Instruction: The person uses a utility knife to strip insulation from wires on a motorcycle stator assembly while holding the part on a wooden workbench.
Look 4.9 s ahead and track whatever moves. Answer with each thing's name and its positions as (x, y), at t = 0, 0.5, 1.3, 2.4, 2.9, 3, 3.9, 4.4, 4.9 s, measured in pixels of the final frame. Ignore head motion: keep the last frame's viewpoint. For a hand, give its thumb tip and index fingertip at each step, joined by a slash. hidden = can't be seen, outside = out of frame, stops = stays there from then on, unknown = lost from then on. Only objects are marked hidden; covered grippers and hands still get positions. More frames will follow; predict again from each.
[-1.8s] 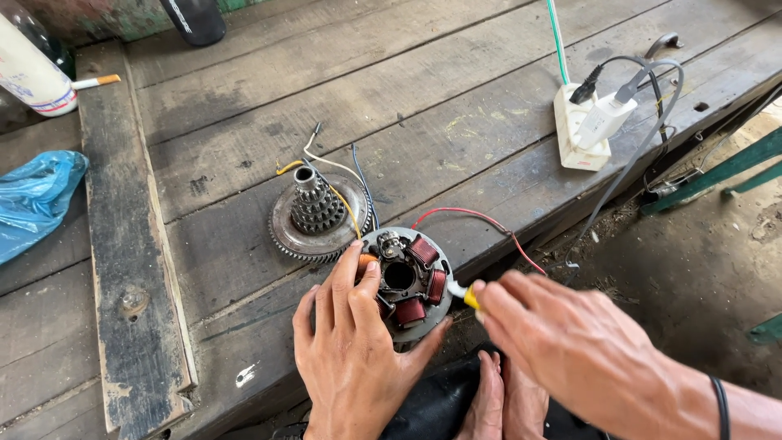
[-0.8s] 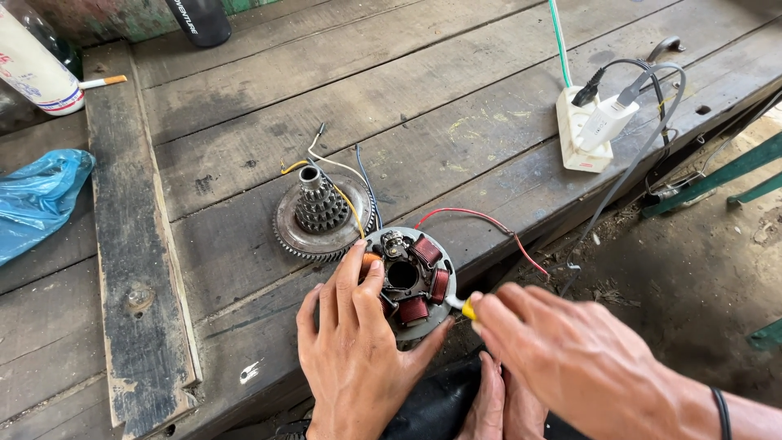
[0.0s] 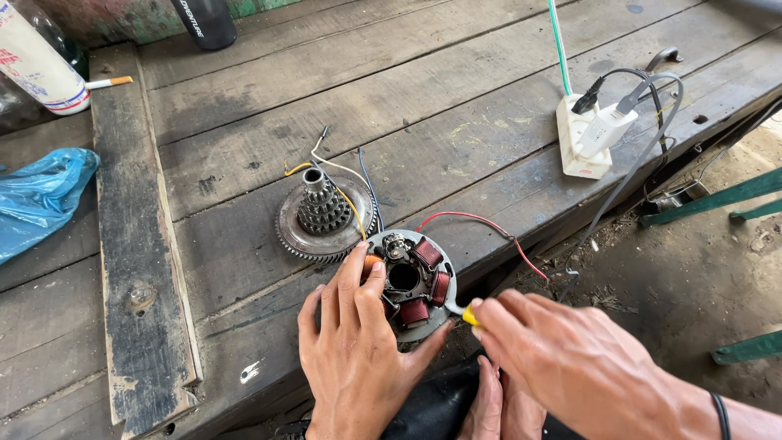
yellow utility knife: (470, 317) (473, 312) (477, 298) (467, 316) (469, 318) (474, 301) (473, 312) (476, 305) (476, 302)
left hand: (453, 315)/(377, 267) (452, 314)/(376, 267) (453, 313)/(378, 268) (451, 317)/(377, 266) (451, 317)/(377, 266) (453, 317)/(376, 266) (447, 321)/(377, 265) (447, 323)/(378, 266) (443, 327)/(376, 253)
right hand: (476, 346)/(489, 332) (481, 336)/(495, 327) (482, 325)/(492, 314) (474, 344)/(484, 328) (475, 346)/(483, 328) (478, 331)/(490, 322) (475, 333)/(489, 323) (477, 325)/(490, 313) (475, 323)/(496, 314)

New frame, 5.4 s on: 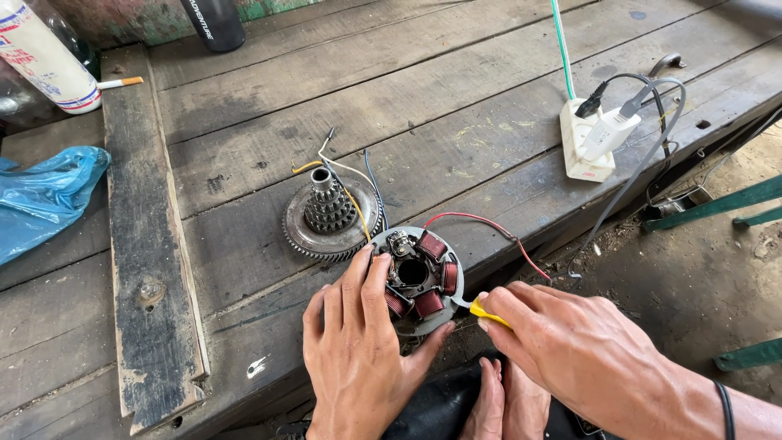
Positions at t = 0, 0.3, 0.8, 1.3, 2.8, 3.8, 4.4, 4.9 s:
yellow utility knife: (481, 312) (479, 314) (478, 314) (478, 308) (480, 307) (477, 294) stops
right hand: (486, 333)/(498, 324) (483, 336)/(491, 325) (484, 340)/(495, 330) (482, 331)/(491, 319) (482, 327)/(497, 319) (477, 316)/(497, 307) stops

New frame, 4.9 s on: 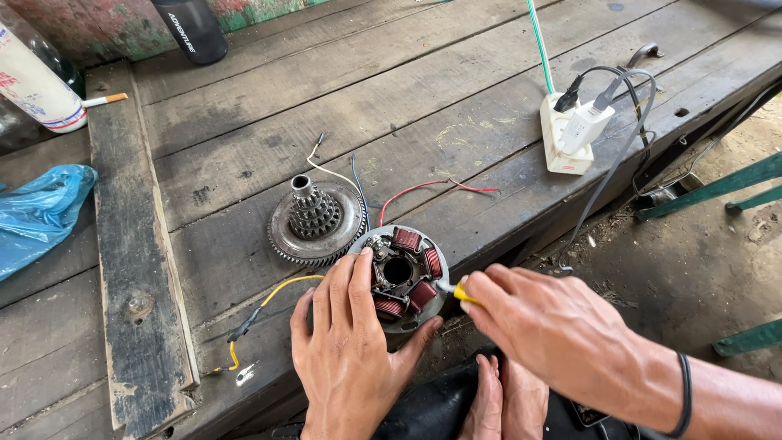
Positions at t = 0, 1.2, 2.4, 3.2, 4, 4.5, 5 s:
yellow utility knife: (463, 293) (469, 294) (466, 288) (487, 237) (474, 239) (475, 239) (475, 250)
left hand: (440, 312)/(364, 251) (439, 314)/(364, 250) (434, 319)/(364, 249) (433, 324)/(366, 246) stops
right hand: (463, 314)/(484, 307) (469, 315)/(488, 306) (466, 307)/(486, 298) (469, 246)/(483, 245) (450, 256)/(479, 234) (453, 255)/(482, 229) (460, 268)/(484, 247)

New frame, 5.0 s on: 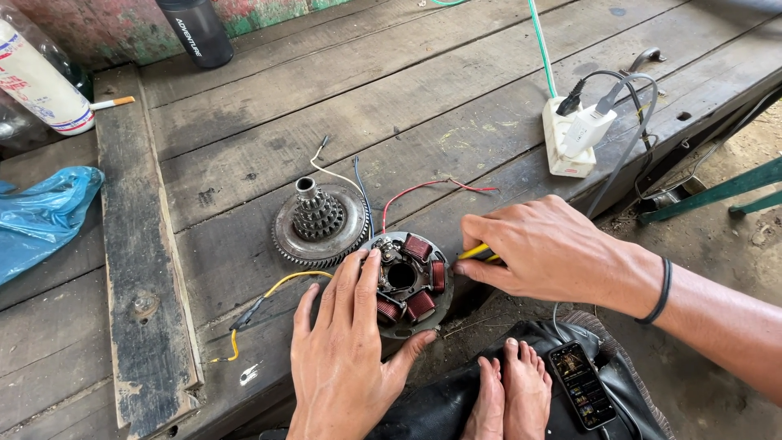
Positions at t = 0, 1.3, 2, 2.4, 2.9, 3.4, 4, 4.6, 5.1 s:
yellow utility knife: (478, 252) (477, 265) (479, 267) (477, 282) (477, 279) (478, 273) (483, 258) (479, 277) (481, 276)
right hand: (462, 270)/(486, 249) (458, 282)/(483, 261) (457, 282)/(484, 264) (455, 298)/(486, 278) (455, 293)/(485, 273) (457, 289)/(483, 268) (463, 273)/(488, 253) (458, 293)/(485, 272) (458, 292)/(485, 270)

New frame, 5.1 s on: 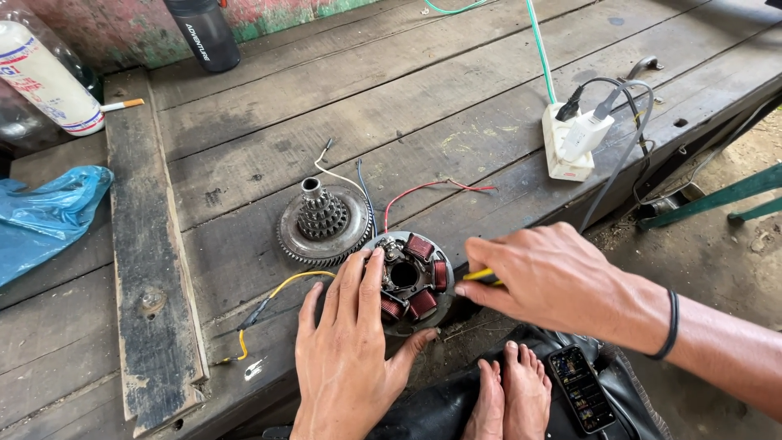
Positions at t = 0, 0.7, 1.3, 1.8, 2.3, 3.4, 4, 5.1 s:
round stator with copper coils and wires: (403, 281) (403, 281) (403, 282) (402, 281) (403, 279) (422, 270) (416, 260) (416, 259)
yellow utility knife: (481, 275) (484, 269) (486, 268) (483, 292) (472, 308) (486, 268) (500, 277) (478, 275)
left hand: (434, 328)/(376, 252) (436, 328)/(376, 251) (436, 327)/(376, 251) (435, 327)/(374, 251) (438, 320)/(374, 251) (464, 313)/(389, 236) (464, 307)/(427, 217) (462, 291)/(425, 216)
right hand: (459, 291)/(486, 269) (465, 281)/(493, 264) (466, 282)/(493, 265) (474, 306)/(489, 302) (469, 327)/(484, 317) (483, 281)/(504, 275) (507, 294)/(514, 288) (485, 294)/(493, 287)

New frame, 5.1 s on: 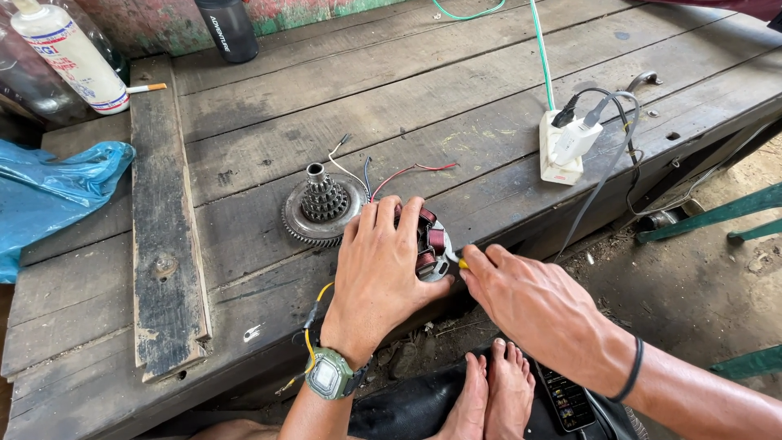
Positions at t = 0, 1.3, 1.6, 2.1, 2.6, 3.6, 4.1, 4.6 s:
left hand: (447, 276)/(417, 205) (445, 275)/(422, 212) (446, 276)/(424, 218) (444, 279)/(425, 213) (444, 284)/(428, 218) (448, 284)/(427, 213) (447, 287)/(429, 212) (446, 290)/(434, 210)
right hand: (468, 280)/(476, 275) (467, 284)/(477, 278) (466, 280)/(479, 275) (465, 281)/(475, 274) (465, 270)/(476, 264) (468, 267)/(483, 261) stops

